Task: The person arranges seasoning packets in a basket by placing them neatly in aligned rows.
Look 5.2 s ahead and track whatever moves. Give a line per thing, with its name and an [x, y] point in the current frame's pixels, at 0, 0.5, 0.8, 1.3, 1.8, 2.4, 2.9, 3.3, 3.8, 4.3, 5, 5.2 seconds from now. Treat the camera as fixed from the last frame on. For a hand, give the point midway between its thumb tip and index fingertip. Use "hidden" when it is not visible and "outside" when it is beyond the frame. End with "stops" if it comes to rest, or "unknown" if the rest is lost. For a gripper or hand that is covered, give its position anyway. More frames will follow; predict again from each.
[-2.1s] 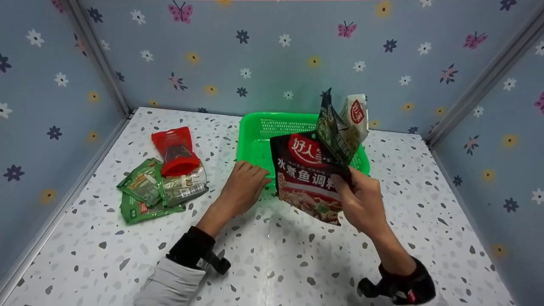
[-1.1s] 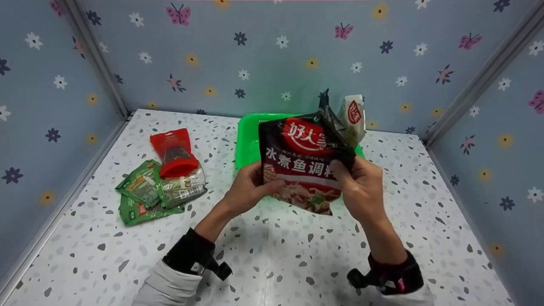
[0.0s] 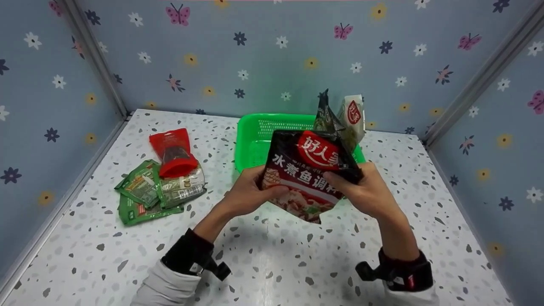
black and red seasoning packet: [309, 174] [307, 173] [316, 162] [342, 142] [351, 130] [313, 125] [302, 138] [301, 139] [296, 139] [298, 138] stops
left hand: [283, 176] [283, 175] [270, 162] [267, 172] [268, 175] stops
right hand: [317, 166] [316, 167] [327, 158] [353, 142] [363, 132] [318, 136] [305, 145] [303, 145] [295, 152] [301, 148] stops

